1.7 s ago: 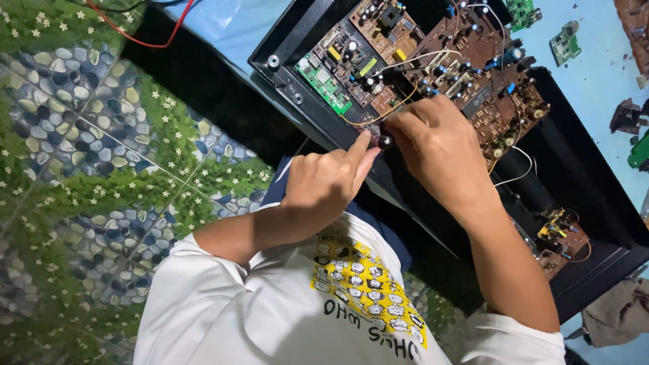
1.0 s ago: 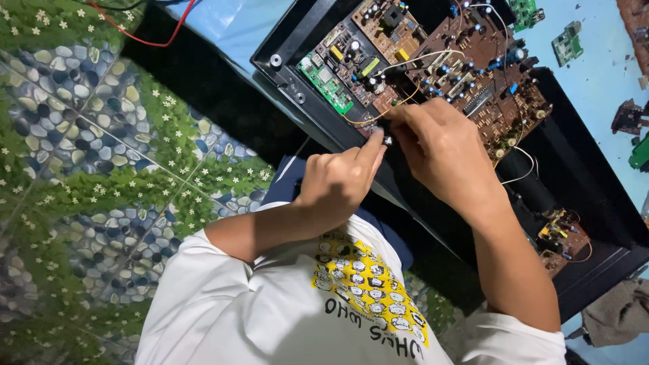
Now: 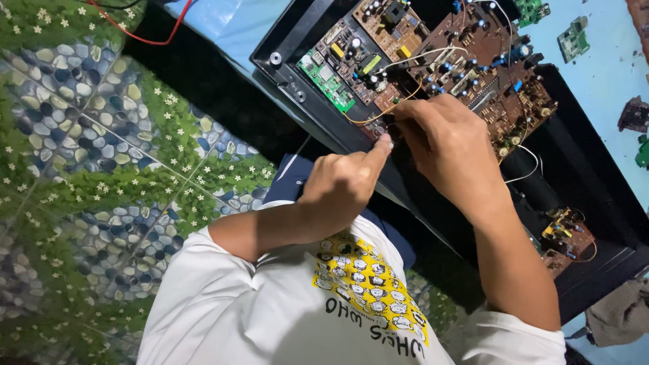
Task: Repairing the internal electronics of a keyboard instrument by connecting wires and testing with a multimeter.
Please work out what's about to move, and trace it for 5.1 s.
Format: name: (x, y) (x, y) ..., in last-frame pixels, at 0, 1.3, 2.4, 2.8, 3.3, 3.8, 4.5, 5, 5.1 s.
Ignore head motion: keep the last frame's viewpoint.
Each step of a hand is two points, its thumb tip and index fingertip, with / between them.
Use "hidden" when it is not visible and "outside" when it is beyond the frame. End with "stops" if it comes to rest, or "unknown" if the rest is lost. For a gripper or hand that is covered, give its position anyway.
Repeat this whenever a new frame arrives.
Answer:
short white wire: hidden hidden hidden hidden (408, 132) (419, 136) (412, 148) (402, 171) (400, 172)
left hand: (376, 164)/(384, 134) (380, 155)/(375, 132) (383, 156)/(372, 128) (383, 157)/(373, 124) (385, 156)/(375, 122) (385, 158)/(372, 123) (385, 160)/(373, 127) stops
right hand: (404, 127)/(401, 111) (400, 131)/(392, 111) (401, 133)/(390, 112) (402, 134)/(389, 108) (442, 142)/(433, 122) (451, 149)/(451, 140) (432, 160)/(433, 150) (406, 190)/(412, 178) (402, 191)/(408, 179)

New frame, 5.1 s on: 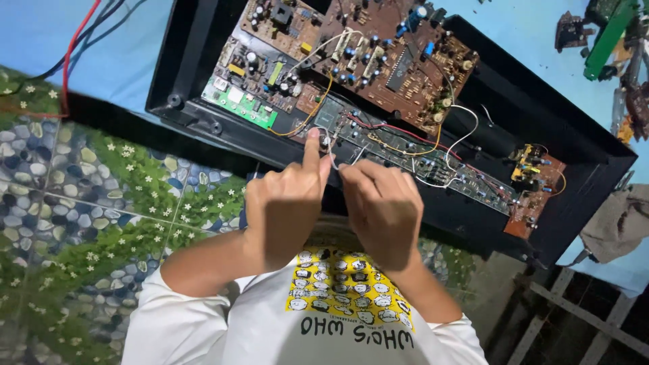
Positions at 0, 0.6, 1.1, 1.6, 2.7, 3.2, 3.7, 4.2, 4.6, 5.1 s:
short white wire: (336, 166) (337, 169) (340, 172) (347, 170) (355, 142) (349, 128) (344, 123) (339, 125) (344, 125) (347, 121)
right hand: (343, 185)/(344, 171) (347, 183)/(347, 171) (350, 182)/(350, 172) (361, 188)/(368, 173) (367, 158)/(370, 144) (361, 131)/(364, 118) (357, 120)/(360, 109) (353, 123)/(356, 111) (354, 119)/(359, 108) (362, 116)/(363, 104)

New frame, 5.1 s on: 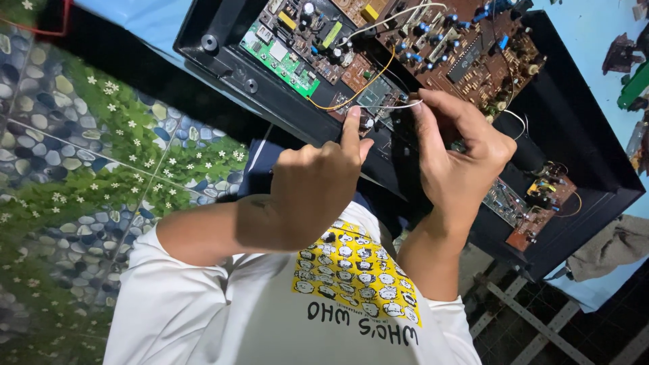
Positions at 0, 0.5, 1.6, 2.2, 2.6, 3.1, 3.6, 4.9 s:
short white wire: (402, 105) (397, 101) (379, 105) (387, 102) (390, 101) (388, 109) (388, 112) (372, 102)
right hand: (420, 103)/(427, 90) (418, 105)/(420, 85) (391, 105)/(392, 92) (412, 105)/(413, 83) (409, 100)/(410, 81) (398, 100)/(401, 85) (397, 102)/(400, 91) (387, 122)/(380, 87)

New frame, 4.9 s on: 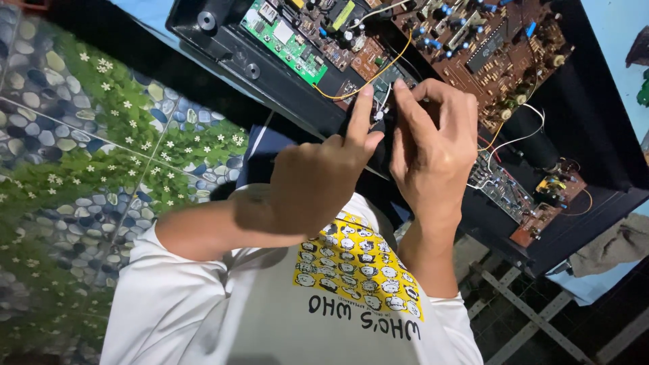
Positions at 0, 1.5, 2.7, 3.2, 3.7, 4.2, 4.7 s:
short white wire: (386, 97) (395, 94) (399, 98) (401, 98) (398, 95) hidden hidden
left hand: (374, 131)/(357, 86) (355, 104)/(370, 67) (376, 104)/(375, 75) (380, 103)/(385, 69) (385, 96)/(373, 69) (385, 83)/(380, 52) (384, 103)/(393, 73)
right hand: (400, 119)/(396, 83) (408, 114)/(414, 88) (418, 110)/(432, 88) (423, 111)/(435, 89) (417, 110)/(425, 90) (416, 107)/(427, 87) (405, 109)/(423, 88)

